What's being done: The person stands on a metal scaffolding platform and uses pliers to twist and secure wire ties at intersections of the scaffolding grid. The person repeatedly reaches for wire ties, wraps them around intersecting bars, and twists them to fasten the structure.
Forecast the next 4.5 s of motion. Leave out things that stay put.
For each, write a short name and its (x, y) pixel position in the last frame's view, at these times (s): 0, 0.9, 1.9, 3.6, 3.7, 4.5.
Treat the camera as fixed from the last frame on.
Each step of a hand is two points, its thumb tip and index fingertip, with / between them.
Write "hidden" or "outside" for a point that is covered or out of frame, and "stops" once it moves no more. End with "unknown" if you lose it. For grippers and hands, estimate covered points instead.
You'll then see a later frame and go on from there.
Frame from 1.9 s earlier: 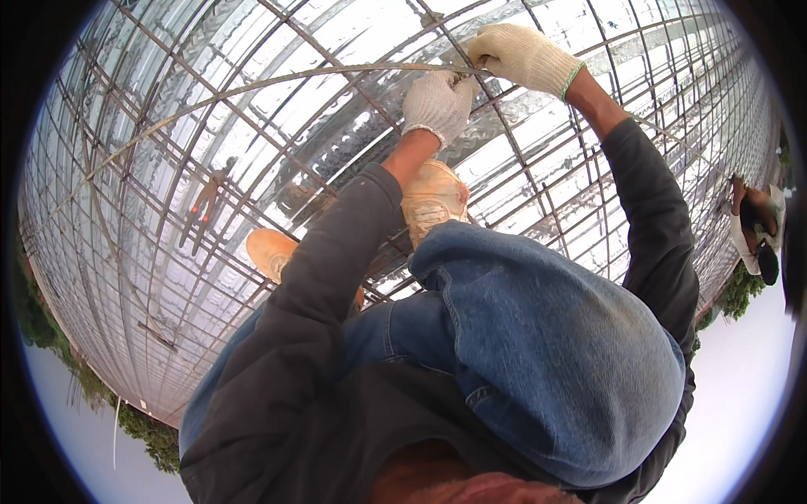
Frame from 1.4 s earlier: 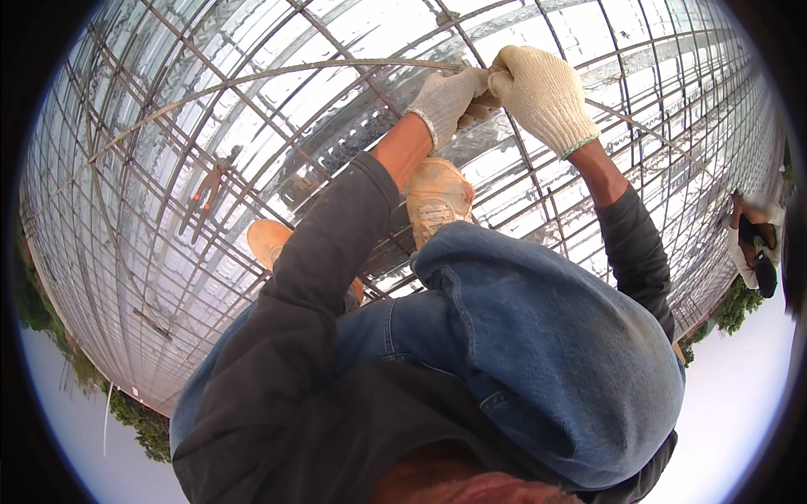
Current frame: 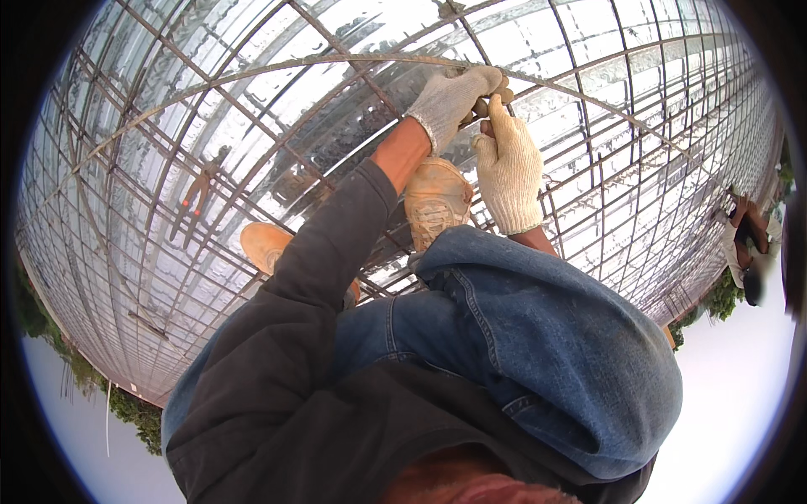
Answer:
pliers with black and orange handles: (195, 198) (195, 198) (195, 198) (213, 140) (239, 136) (589, 115)
left hand: (496, 76)/(498, 83) (505, 69)/(499, 90) (508, 38)/(505, 72) (192, 184)/(187, 147) (250, 167)/(249, 121) (210, 150)/(189, 133)
right hand: (481, 140)/(493, 99) (516, 84)/(513, 68) (500, 94)/(507, 83) (332, 208)/(313, 119) (324, 200)/(307, 106) (605, 158)/(605, 142)

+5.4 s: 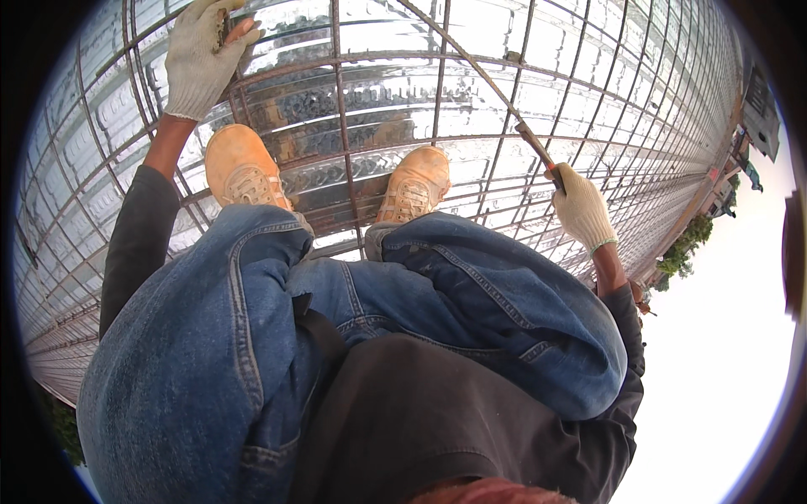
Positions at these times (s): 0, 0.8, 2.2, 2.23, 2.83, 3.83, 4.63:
pliers with black and orange handles: (546, 161) (546, 163) (557, 164) (556, 163) (555, 166) (568, 147) (568, 150)
right hand: (560, 190)/(554, 175) (555, 182)/(546, 176) (566, 180)/(565, 162) (566, 180)/(564, 160) (561, 185)/(549, 186) (592, 167)/(583, 128) (583, 166)/(588, 156)

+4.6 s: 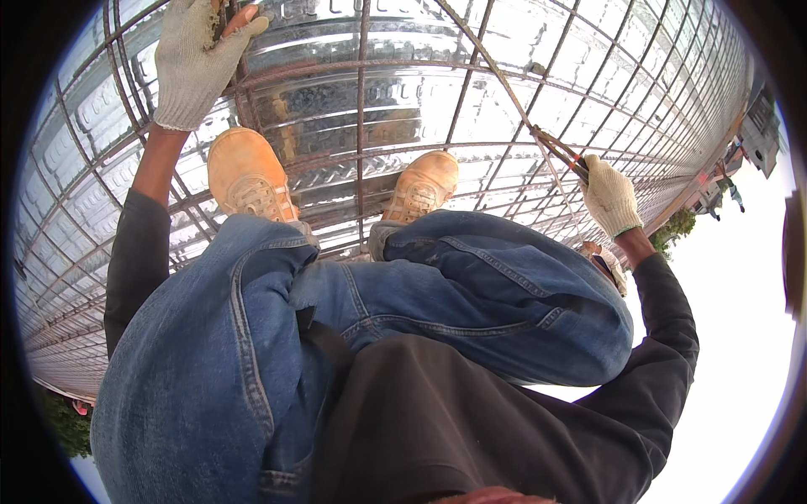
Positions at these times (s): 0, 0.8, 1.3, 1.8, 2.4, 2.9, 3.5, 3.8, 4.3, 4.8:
pliers with black and orange handles: (570, 159) (572, 168) (577, 151) (575, 163) (567, 168) (566, 172) (477, 162) (444, 162) (461, 183) (463, 186)
left hand: (249, 17)/outside (254, 20)/outside (257, 26)/outside (254, 21)/outside (254, 21)/outside (243, 17)/outside (429, 123)/(423, 82) (420, 106)/(424, 93) (405, 99)/(400, 89) (444, 104)/(443, 101)
right hand: (583, 179)/(590, 170) (582, 195)/(574, 195) (603, 167)/(606, 148) (590, 187)/(597, 191) (580, 207)/(590, 173) (574, 182)/(574, 199) (475, 215)/(461, 194) (454, 219)/(412, 172) (470, 233)/(449, 214) (471, 262)/(417, 216)

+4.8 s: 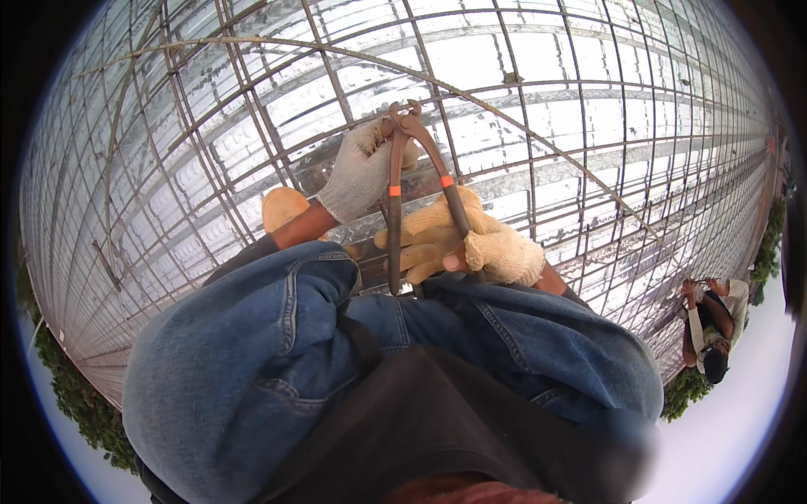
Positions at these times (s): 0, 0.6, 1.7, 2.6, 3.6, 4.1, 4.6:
pliers with black and orange handles: (420, 184) (527, 67) stops
short thin tie wire: hidden (350, 123) (389, 146) (464, 172) (444, 122) (442, 111) (449, 101)
left hand: (409, 133)/(419, 135) (342, 83)/(359, 81) (355, 109)/(374, 107) (389, 101)/(388, 89) (456, 76)/(434, 65) (461, 76)/(450, 75) (450, 105)/(458, 87)
right hand: (454, 260)/(406, 231) (523, 100)/(532, 79) (415, 164)/(401, 152) (486, 157)/(477, 148) (461, 128)/(447, 115) (452, 127)/(445, 114) (463, 115)/(445, 103)

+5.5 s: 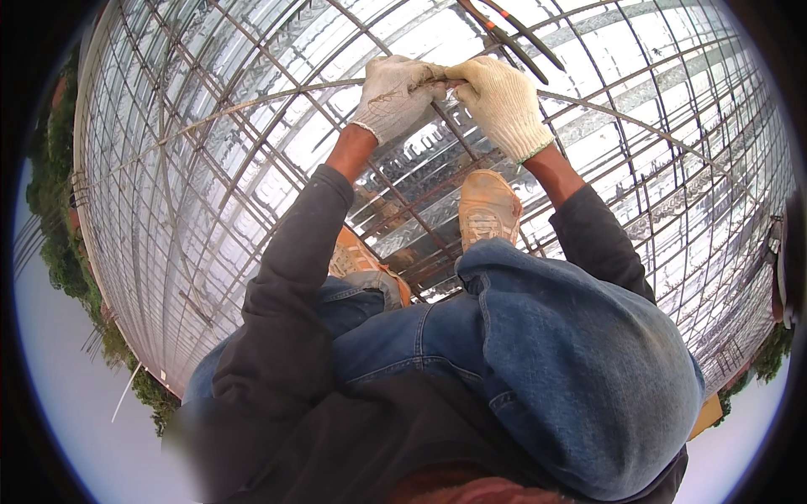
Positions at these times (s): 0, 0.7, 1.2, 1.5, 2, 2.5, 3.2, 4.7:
pliers with black and orange handles: (498, 21) (498, 21) (498, 21) (498, 21) (498, 21) (498, 21) (508, 23) (514, 53)
left hand: (445, 87)/(444, 77) (450, 68)/(439, 67) (460, 58)/(449, 54) (470, 29)/(464, 43) (279, 45)/(272, 10) (240, 124)/(232, 108) (272, 134)/(247, 127) (277, 139)/(245, 126)
right hand: (460, 87)/(455, 72) (449, 101)/(447, 88) (455, 104)/(449, 93) (453, 95)/(444, 85) (460, 76)/(464, 64) (457, 64)/(476, 44) (526, 54)/outside (534, 59)/(532, 47)

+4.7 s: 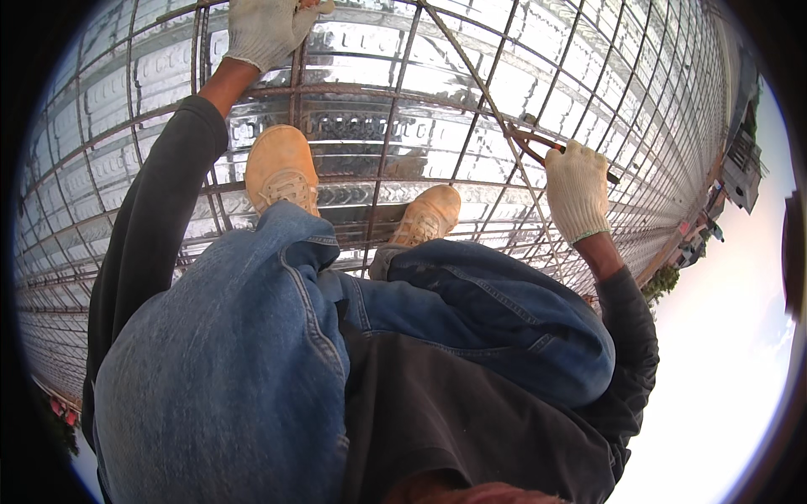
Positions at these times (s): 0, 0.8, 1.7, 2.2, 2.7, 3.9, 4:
right hand: (558, 168)/(563, 161) (545, 170)/(555, 164) (571, 173)/(571, 187) (566, 203)/(566, 187) (571, 195)/(568, 168) (575, 164)/(582, 169) (572, 165)/(580, 174)

